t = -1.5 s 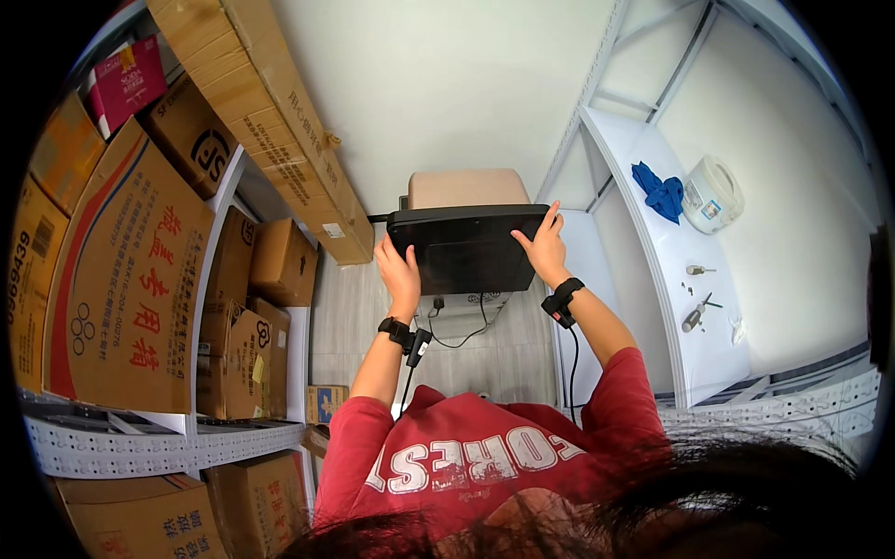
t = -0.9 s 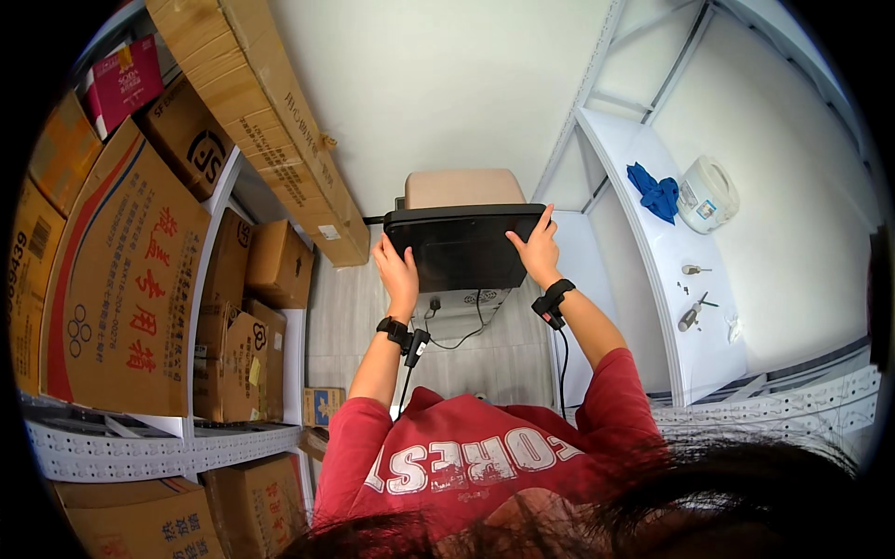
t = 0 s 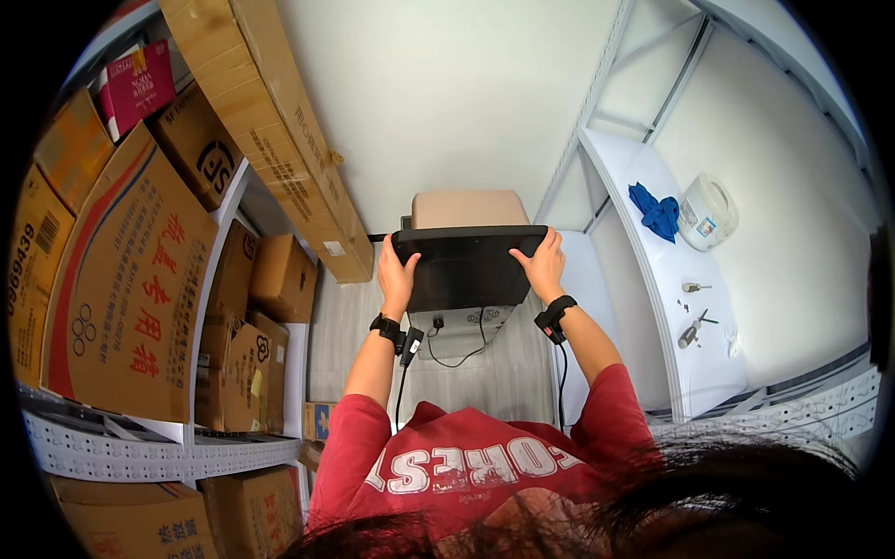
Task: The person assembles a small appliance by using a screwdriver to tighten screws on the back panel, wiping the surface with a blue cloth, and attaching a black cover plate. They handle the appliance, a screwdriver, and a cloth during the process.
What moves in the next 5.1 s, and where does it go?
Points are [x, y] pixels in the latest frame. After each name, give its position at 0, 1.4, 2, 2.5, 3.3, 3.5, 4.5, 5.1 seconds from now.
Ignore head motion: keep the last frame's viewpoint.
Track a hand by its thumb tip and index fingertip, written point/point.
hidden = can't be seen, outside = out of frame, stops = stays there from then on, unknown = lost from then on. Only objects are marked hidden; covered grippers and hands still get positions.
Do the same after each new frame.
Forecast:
black cover plate: [468, 267] [459, 266] [453, 276] [459, 279] [476, 283] [479, 284] [479, 282] [474, 259]
left hand: [417, 255]/[388, 233] [477, 325]/[486, 295] [478, 336]/[487, 309] [461, 341]/[453, 311] [416, 318]/[406, 301] [415, 318]/[406, 301] [415, 321]/[402, 303] [437, 320]/[433, 315]
right hand: [513, 249]/[550, 226] [509, 259]/[541, 244] [500, 305]/[517, 293] [496, 311]/[512, 303] [418, 315]/[423, 317] [419, 315]/[422, 315] [424, 322]/[425, 318] [439, 328]/[440, 325]

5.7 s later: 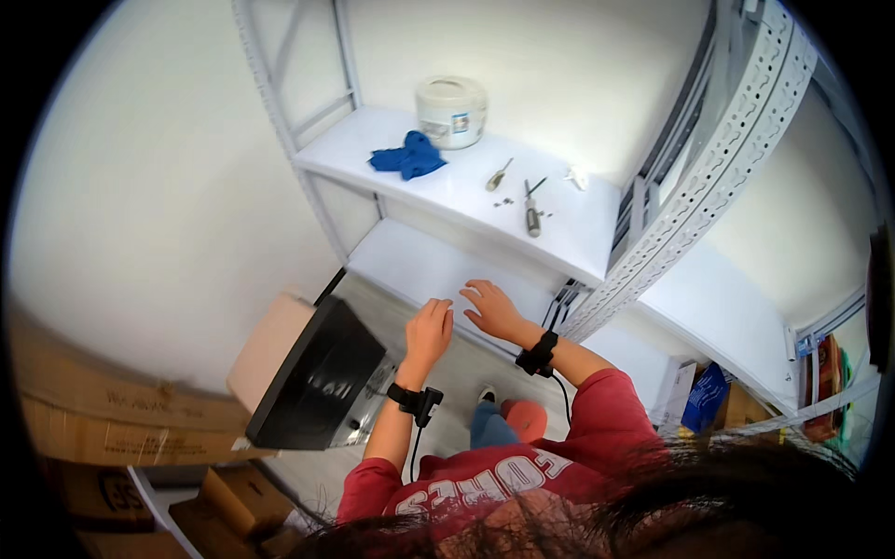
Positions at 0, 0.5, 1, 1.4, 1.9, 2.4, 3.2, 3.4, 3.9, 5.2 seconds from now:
large gray-handled screwdriver: [531, 212] [532, 210] [530, 213] [547, 201] [563, 215] [563, 215] [550, 221] stops
left hand: [449, 312]/[449, 304] [512, 247]/[516, 231] [514, 235]/[523, 222] [526, 223]/[534, 214] [526, 220]/[529, 217] [530, 229]/[528, 227] [514, 198]/[515, 196] [507, 196]/[509, 192] stops
right hand: [468, 312]/[464, 293] [526, 237]/[537, 223] [519, 234]/[535, 215] [542, 229]/[559, 207] [564, 242]/[573, 229] [562, 242]/[571, 227] [558, 247]/[560, 229] [553, 245]/[554, 227] stops

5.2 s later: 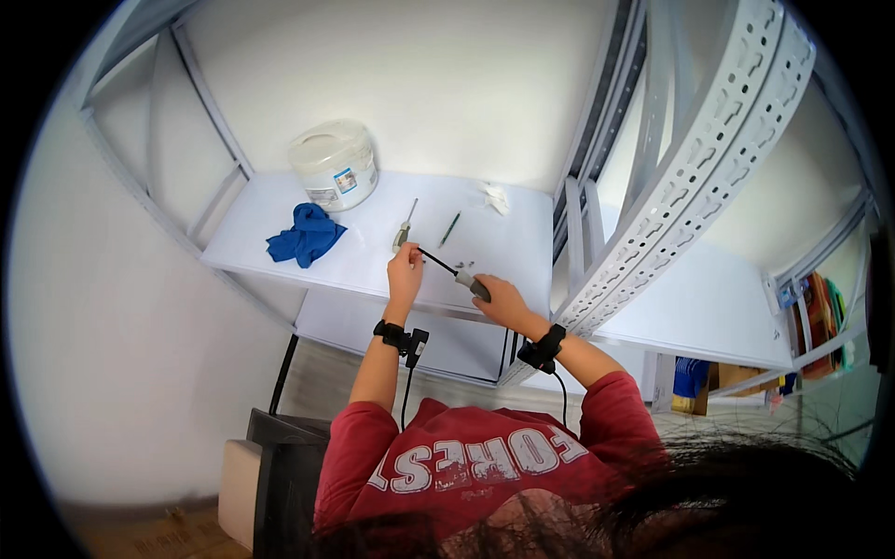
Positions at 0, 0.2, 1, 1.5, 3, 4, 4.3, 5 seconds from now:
large gray-handled screwdriver: [463, 278] [444, 283] [317, 498] outside outside outside outside outside
small screw: [417, 247] [395, 251] [255, 491] [275, 557] outside outside [262, 553] hidden
left hand: [418, 253]/[416, 244] [402, 264]/[383, 241] [283, 514]/[261, 516] [278, 547]/[249, 545] [274, 540]/[247, 533] [273, 533]/[247, 526] stops
right hand: [476, 299]/[476, 280] [458, 307]/[459, 286] [338, 509]/[323, 491] outside/[328, 555] outside outside outside outside

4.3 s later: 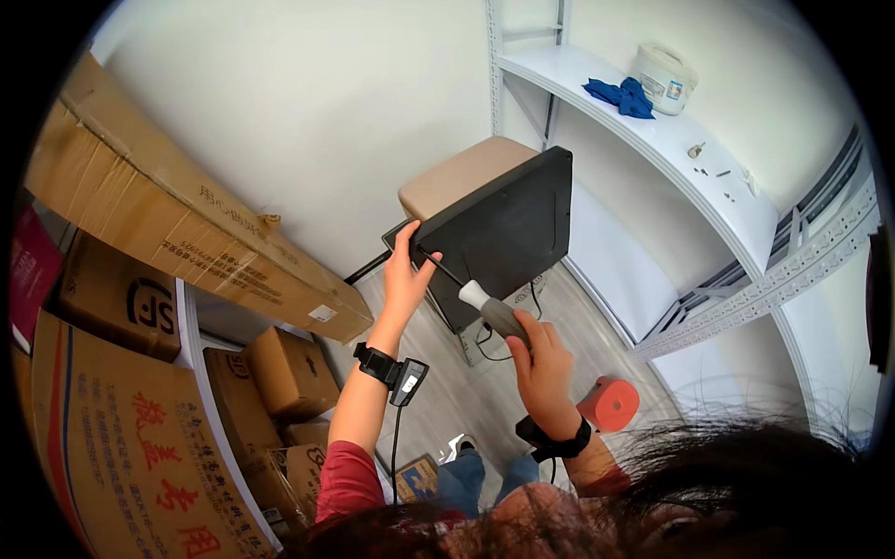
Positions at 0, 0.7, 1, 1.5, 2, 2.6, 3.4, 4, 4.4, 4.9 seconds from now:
large gray-handled screwdriver: [474, 295] [466, 303] [466, 296] [460, 291] [456, 291] [455, 286] [452, 282] [463, 285] [470, 284] [466, 294]
right hand: [502, 344]/[518, 313] [488, 355]/[494, 331] [485, 345]/[511, 313] [488, 330]/[510, 298] [475, 340]/[492, 301] [481, 323]/[496, 293] [472, 323]/[495, 284] [492, 321]/[512, 290] [497, 322]/[520, 298] [496, 335]/[514, 308]

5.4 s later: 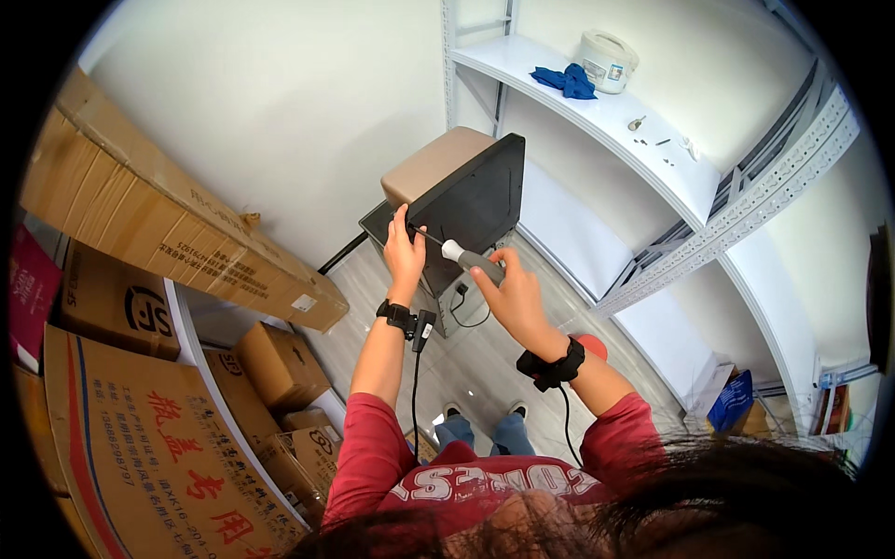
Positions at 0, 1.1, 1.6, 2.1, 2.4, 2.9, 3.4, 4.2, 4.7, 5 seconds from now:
large gray-handled screwdriver: [453, 252] [460, 257] [475, 256] [531, 234] [612, 213] [681, 204] [679, 175] [673, 167] [680, 166] [673, 176]
small screw: hidden hidden hidden hidden hidden hidden hidden [663, 164] [669, 171] [664, 185]
left hand: [422, 227]/[403, 205] [429, 227]/[408, 211] [431, 233]/[411, 212] [501, 241]/[500, 234] [599, 221]/[606, 204] [660, 191]/[665, 182] [653, 172]/[655, 163] [663, 166]/[663, 164] [670, 172]/[669, 170] [665, 184]/[664, 182]
right hand: [474, 276]/[492, 263] [473, 286]/[495, 278] [494, 280]/[512, 279] [543, 267]/[554, 257] [615, 243]/[627, 233] [667, 216]/[676, 213] [668, 187]/[678, 187] [664, 176]/[671, 177] [670, 174]/[676, 176] [667, 190]/[672, 189]

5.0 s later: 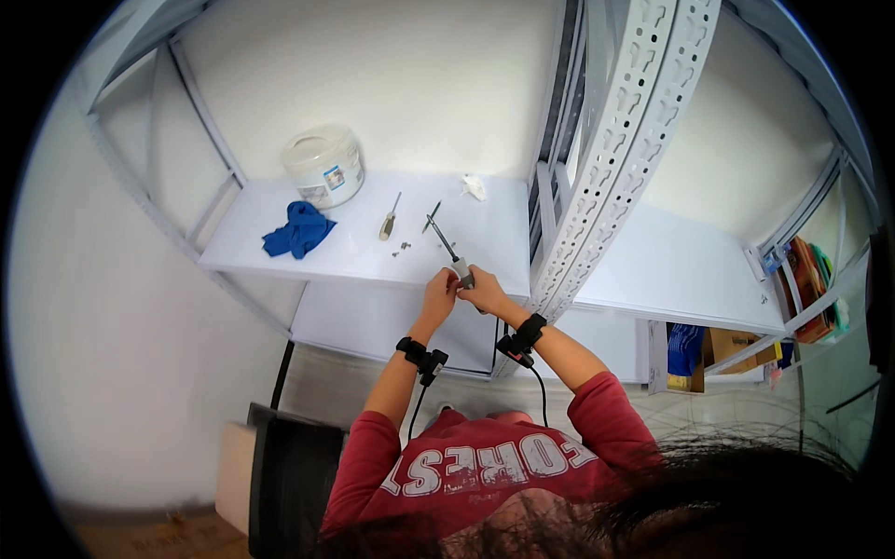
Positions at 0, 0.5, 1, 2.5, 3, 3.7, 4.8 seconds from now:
large gray-handled screwdriver: [459, 266] [398, 342] [303, 462] [318, 528] [331, 531] [332, 532] [337, 523]
small screw: [456, 281] [397, 375] [318, 489] [281, 537] [283, 537] [281, 535] [288, 528]
left hand: [455, 279]/[453, 277] [399, 372]/[397, 374] [315, 491]/[318, 489] [278, 538]/[283, 537] [273, 536]/[282, 535] [273, 537]/[280, 534] [281, 529]/[288, 526]
right hand: [458, 293]/[466, 281] [399, 370]/[404, 358] [316, 483]/[315, 472] [334, 536]/[322, 522] [347, 540]/[337, 526] [348, 541]/[338, 526] [356, 532]/[344, 518]

